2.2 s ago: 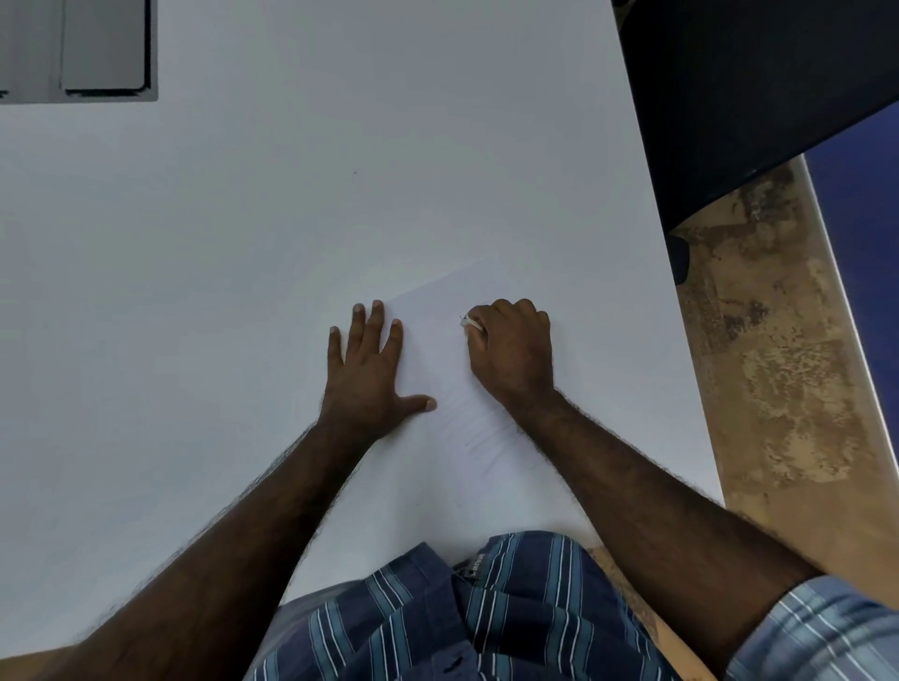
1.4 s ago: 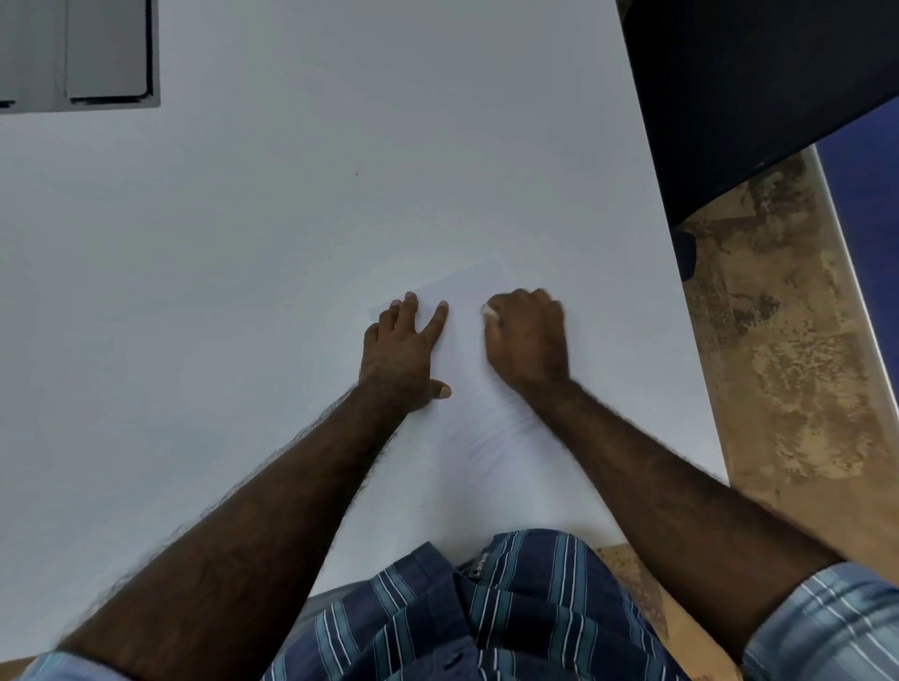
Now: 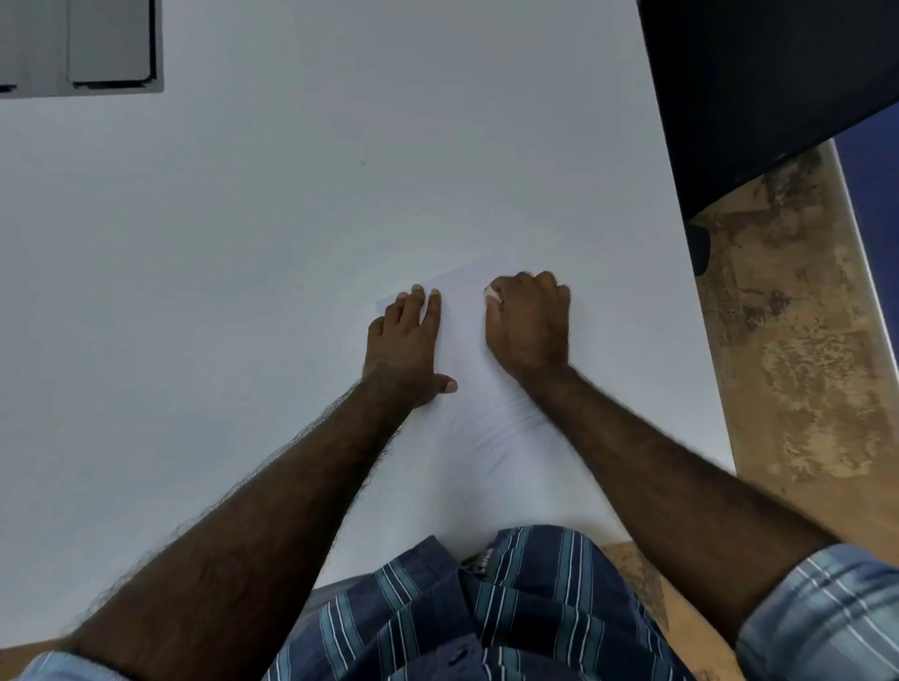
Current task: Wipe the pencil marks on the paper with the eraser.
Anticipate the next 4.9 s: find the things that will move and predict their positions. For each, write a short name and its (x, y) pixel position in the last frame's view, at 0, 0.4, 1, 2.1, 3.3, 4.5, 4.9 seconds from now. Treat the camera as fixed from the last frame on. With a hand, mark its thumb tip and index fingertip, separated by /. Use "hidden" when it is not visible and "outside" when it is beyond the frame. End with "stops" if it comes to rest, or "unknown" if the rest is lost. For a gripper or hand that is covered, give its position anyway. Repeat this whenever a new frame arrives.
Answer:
small white eraser: (492, 293) (501, 275) (485, 268) (486, 367) (463, 355) (483, 326) (506, 301)
left hand: (456, 384)/(430, 287) (457, 385)/(429, 287) (456, 382)/(429, 286) (458, 386)/(431, 293) (464, 390)/(450, 293) stops
right hand: (506, 299)/(503, 304) (513, 280)/(512, 286) (495, 272)/(497, 276) (493, 368)/(493, 368) (471, 359)/(469, 358) (491, 329)/(489, 327) (513, 305)/(511, 306)

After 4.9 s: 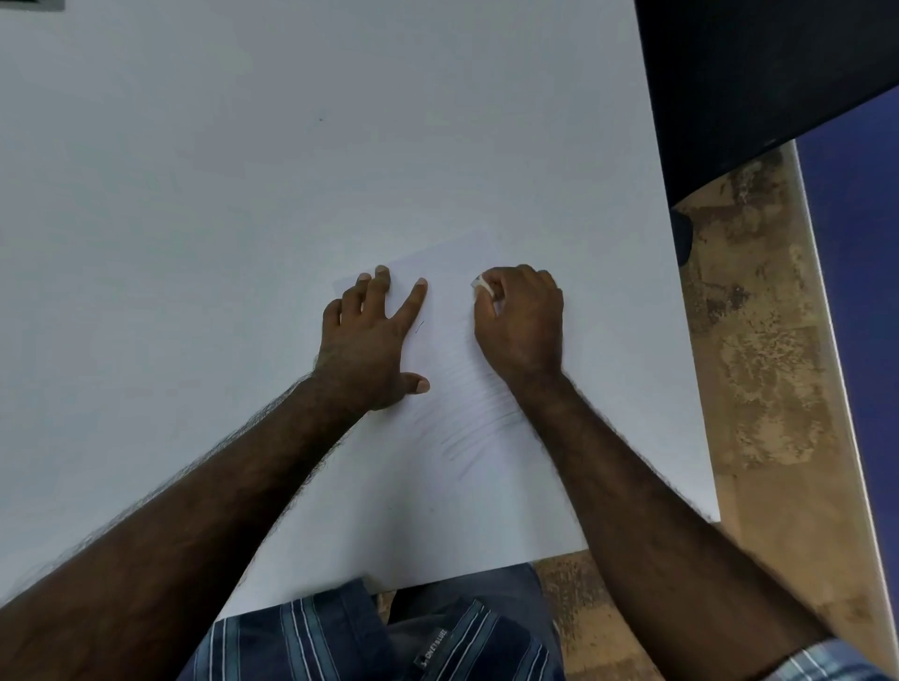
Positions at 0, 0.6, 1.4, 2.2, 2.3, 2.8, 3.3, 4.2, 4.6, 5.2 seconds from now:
small white eraser: (482, 285) (473, 327) (492, 280) (481, 281) (481, 276) (473, 261) (477, 264) (386, 379) (385, 377) (413, 341)
left hand: (434, 380)/(420, 271) (464, 358)/(447, 274) (460, 357)/(443, 268) (462, 355)/(436, 266) (461, 357)/(431, 267) (460, 355)/(428, 267) (460, 355)/(428, 266) (404, 419)/(370, 307) stops
right hand: (489, 290)/(487, 292) (476, 326)/(477, 325) (504, 285)/(501, 284) (492, 287)/(491, 285) (493, 282)/(491, 281) (483, 264)/(479, 268) (481, 268)/(483, 267) (392, 382)/(392, 376) (392, 378)/(392, 376) (421, 345)/(422, 344)

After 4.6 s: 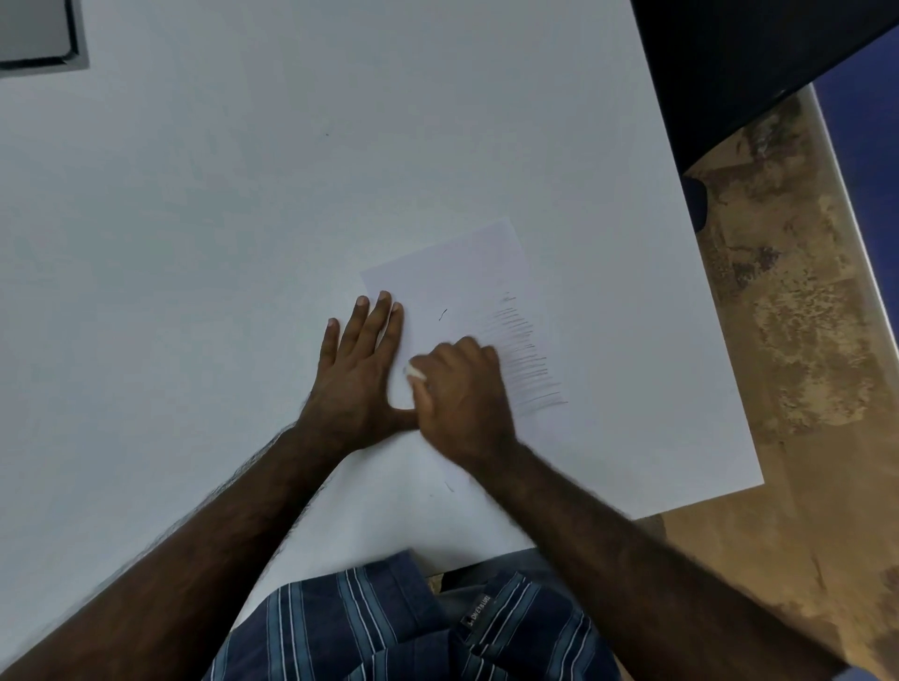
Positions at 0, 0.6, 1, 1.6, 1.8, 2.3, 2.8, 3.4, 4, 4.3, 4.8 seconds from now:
small white eraser: (414, 372) (437, 336) (420, 362) (457, 341) (466, 333) (455, 344) (486, 328) (456, 362) (499, 321) (469, 351) (471, 334)
left hand: (438, 410)/(394, 305) (441, 414)/(393, 305) (438, 412)/(394, 306) (440, 417)/(394, 305) (439, 417)/(393, 304) (440, 416)/(394, 305) (442, 413)/(395, 304) (474, 390)/(449, 286) stops
right hand: (421, 373)/(421, 371) (446, 338)/(446, 338) (428, 363)/(429, 362) (466, 347)/(465, 346) (476, 336)/(475, 339) (464, 350)/(463, 351) (494, 331)/(494, 330) (463, 366)/(461, 355) (510, 327)/(508, 326) (481, 352)/(480, 348) (481, 336)/(481, 336)

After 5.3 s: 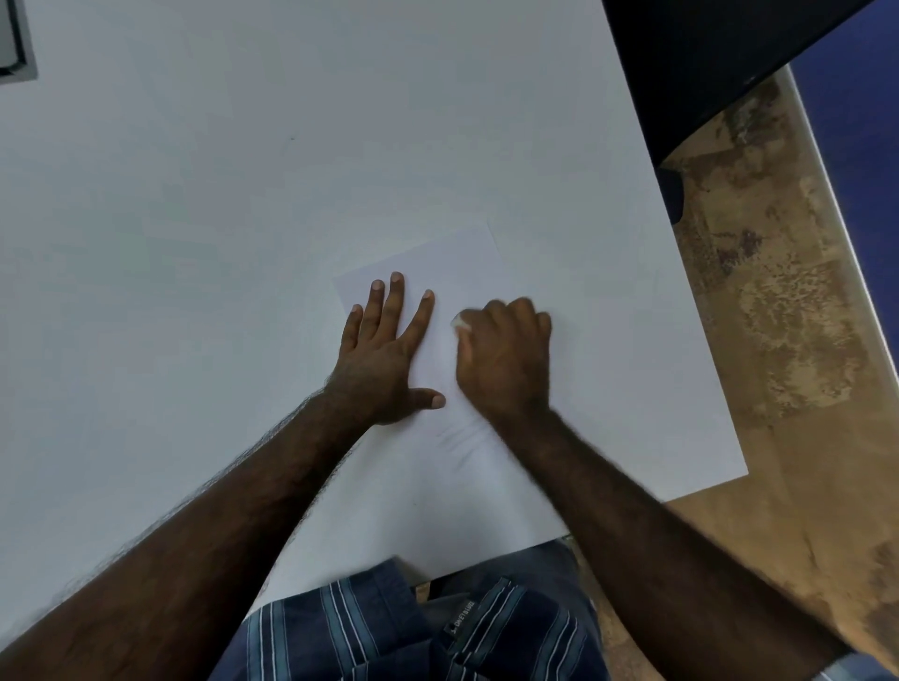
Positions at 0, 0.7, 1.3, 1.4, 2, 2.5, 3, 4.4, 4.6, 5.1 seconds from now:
small white eraser: (461, 323) (478, 315) (495, 306) (495, 306) (496, 307) (502, 309) (506, 323) (498, 296) (466, 339) (478, 337)
left hand: (451, 398)/(424, 289) (449, 398)/(424, 289) (454, 385)/(423, 284) (470, 356)/(433, 271) (484, 362)/(454, 275) (484, 359)/(454, 274) (485, 360)/(454, 275) (486, 360)/(449, 274) (483, 358)/(446, 273) (487, 360)/(443, 272)
right hand: (472, 327)/(473, 327) (492, 316)/(488, 320) (506, 313)/(504, 309) (504, 314)/(502, 309) (516, 310)/(506, 308) (519, 312)/(511, 311) (521, 327)/(516, 323) (511, 301)/(505, 302) (481, 341)/(475, 338) (490, 345)/(487, 341)

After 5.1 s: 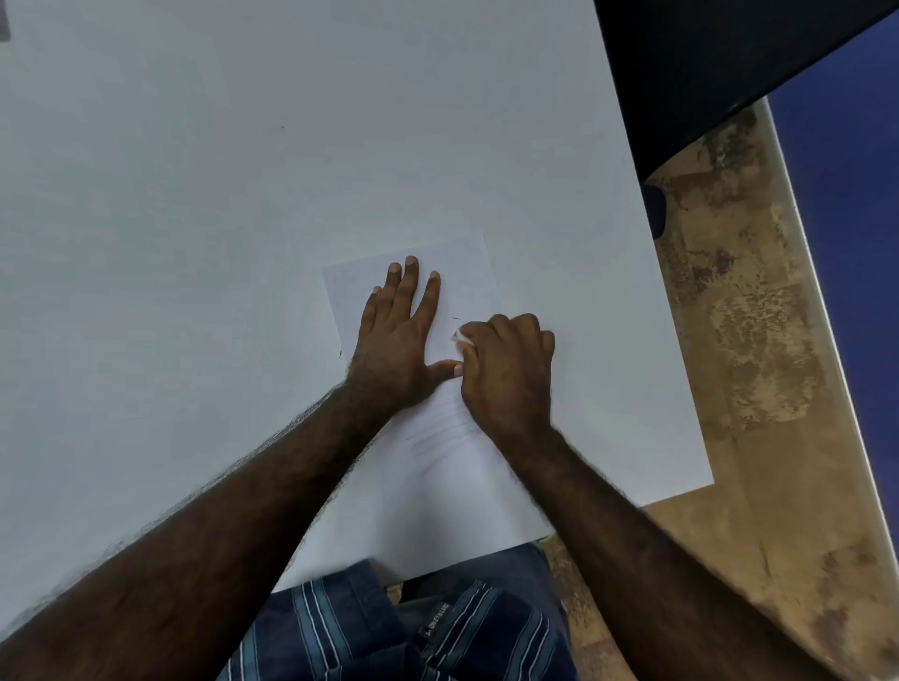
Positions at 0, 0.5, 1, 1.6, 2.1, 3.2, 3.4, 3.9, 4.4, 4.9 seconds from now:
small white eraser: (462, 338) (471, 330) (483, 300) (477, 346) (387, 405) (401, 369) (379, 400) (406, 354) (411, 338) (409, 369)
left hand: (470, 361)/(430, 271) (469, 361)/(430, 269) (470, 362)/(428, 270) (392, 453)/(364, 352) (402, 456)/(365, 351) (402, 455)/(362, 338) (402, 450)/(362, 338) (403, 459)/(362, 337) stops
right hand: (473, 347)/(471, 343) (485, 335)/(480, 331) (492, 305)/(489, 305) (487, 349)/(482, 350) (393, 407)/(394, 398) (412, 370)/(413, 370) (385, 407)/(389, 398) (419, 355)/(419, 359) (423, 339)/(426, 343) (421, 370)/(420, 370)

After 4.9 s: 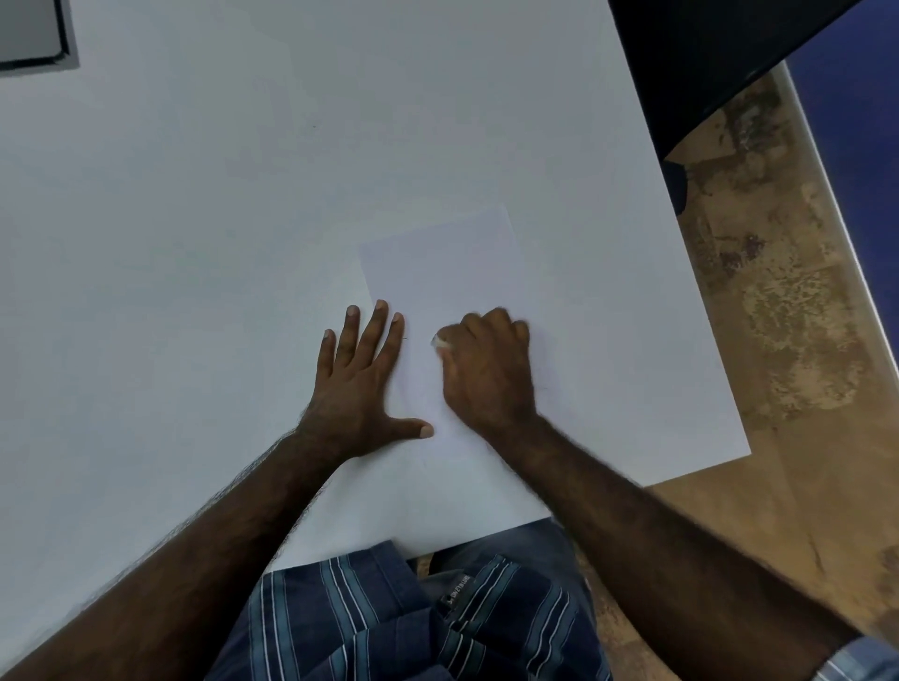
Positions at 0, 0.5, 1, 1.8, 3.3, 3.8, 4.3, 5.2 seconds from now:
small white eraser: (440, 343) (431, 376) (469, 332) (484, 327) (443, 364) (440, 364) (482, 345) (491, 336)
left hand: (437, 426)/(395, 316) (438, 425)/(394, 314) (436, 428)/(393, 315) (452, 388)/(438, 288) (453, 385)/(432, 286) (456, 383)/(433, 285) (455, 387)/(438, 289) (475, 403)/(443, 288)
right hand: (451, 343)/(450, 344) (440, 376)/(439, 375) (479, 338)/(477, 339) (496, 332)/(493, 332) (451, 371)/(453, 363) (448, 369)/(448, 363) (494, 352)/(492, 350) (502, 337)/(502, 339)

